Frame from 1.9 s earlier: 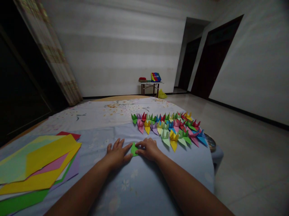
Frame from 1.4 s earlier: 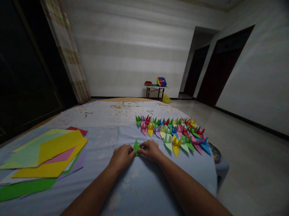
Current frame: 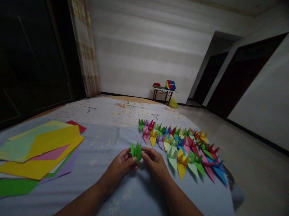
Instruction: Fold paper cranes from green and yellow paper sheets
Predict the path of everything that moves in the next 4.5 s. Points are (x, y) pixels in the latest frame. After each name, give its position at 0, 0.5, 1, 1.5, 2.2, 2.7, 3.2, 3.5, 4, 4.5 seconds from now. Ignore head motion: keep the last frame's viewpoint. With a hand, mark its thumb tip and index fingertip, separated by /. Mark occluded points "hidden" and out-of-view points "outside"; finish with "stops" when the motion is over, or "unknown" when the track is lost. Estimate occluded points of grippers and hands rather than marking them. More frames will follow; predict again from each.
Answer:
right hand: (142, 154)/(141, 150) (138, 160)/(143, 153) (137, 165)/(137, 152) (138, 164)/(137, 154) (141, 161)/(137, 154) (143, 160)/(141, 151) (144, 157)/(141, 152) (144, 158)/(140, 153) (144, 158)/(141, 157) (141, 158)/(142, 159)

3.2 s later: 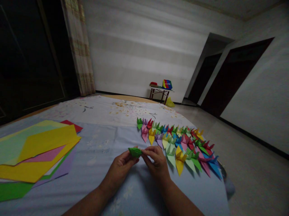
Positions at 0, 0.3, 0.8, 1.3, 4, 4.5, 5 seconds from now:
right hand: (144, 156)/(141, 150) (144, 156)/(140, 152) (144, 157)/(141, 156) (141, 156)/(142, 157) (137, 159)/(139, 155) (134, 161)/(136, 155) (135, 159)/(135, 155)

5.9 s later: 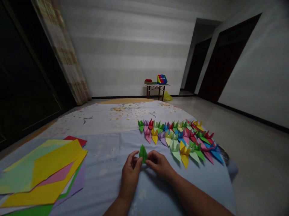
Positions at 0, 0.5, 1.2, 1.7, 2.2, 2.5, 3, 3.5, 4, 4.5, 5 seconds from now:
green paper crane: (143, 155) (144, 156) (144, 159) (147, 164) (146, 161) (147, 163) (144, 164) (146, 165) (146, 166) (148, 167) (148, 164)
left hand: (142, 158)/(139, 152) (141, 159)/(142, 152) (143, 159)/(143, 153) (145, 166)/(147, 165) (151, 180)/(150, 168) (151, 179)/(150, 167) (151, 180)/(150, 170) (151, 184)/(152, 170) (151, 182)/(152, 169) stops
right hand: (146, 162)/(148, 161) (147, 161)/(146, 155) (146, 160)/(146, 158) (149, 166)/(147, 158) (148, 163)/(149, 157) (148, 156)/(149, 153) (145, 159)/(143, 158) (146, 159)/(144, 159) (146, 159)/(144, 158) (144, 160)/(146, 156) (147, 151)/(149, 152)

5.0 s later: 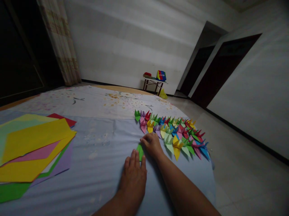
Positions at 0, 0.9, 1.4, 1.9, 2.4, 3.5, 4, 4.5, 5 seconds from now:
left hand: (143, 169)/(144, 157) (146, 171)/(142, 158) (139, 158)/(139, 150) (137, 156)/(136, 150) (135, 152)/(136, 145) (134, 153)/(138, 152) (134, 156)/(139, 153) (137, 163)/(141, 158) (136, 164)/(141, 158)
right hand: (141, 141)/(142, 142) (140, 144)/(142, 145) (141, 149)/(144, 152) (140, 152)/(143, 152) (143, 148)/(142, 148) (141, 153)/(140, 150) (145, 155)/(139, 152) (146, 157)/(139, 152) (147, 156)/(141, 154)

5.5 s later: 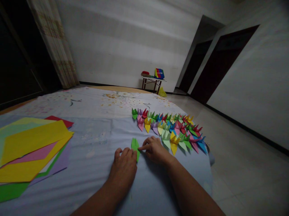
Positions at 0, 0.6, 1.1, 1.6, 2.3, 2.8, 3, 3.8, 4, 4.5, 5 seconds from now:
left hand: (133, 162)/(139, 154) (133, 162)/(140, 152) (138, 152)/(138, 150) (137, 145)/(133, 142) (134, 153)/(134, 148) (135, 151)/(134, 152) (134, 152)/(133, 150) (134, 152)/(134, 146) (134, 153)/(136, 148) (135, 154)/(137, 153) (134, 156)/(137, 155)
right hand: (146, 152)/(137, 150) (144, 151)/(137, 149) (145, 151)/(138, 146) (145, 150)/(135, 139) (138, 149)/(137, 143) (137, 151)/(138, 145) (137, 151)/(137, 144) (140, 151)/(137, 147) (140, 152)/(139, 151) stops

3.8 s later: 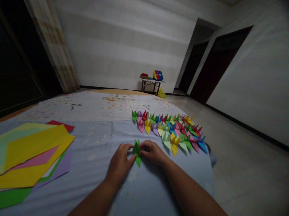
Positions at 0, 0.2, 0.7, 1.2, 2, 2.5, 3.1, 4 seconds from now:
left hand: (134, 154)/(135, 148) (135, 155)/(137, 150) (135, 156)/(138, 155) (135, 158)/(138, 157) (133, 163)/(140, 156) (132, 163)/(139, 155) (131, 161)/(138, 151) (129, 154)/(135, 146)
right hand: (141, 153)/(138, 149) (141, 154)/(139, 153) (142, 156)/(138, 152) (143, 155)/(138, 153) (146, 157)/(136, 153) (146, 156)/(137, 155) (147, 157)/(138, 156) (144, 146)/(142, 144)

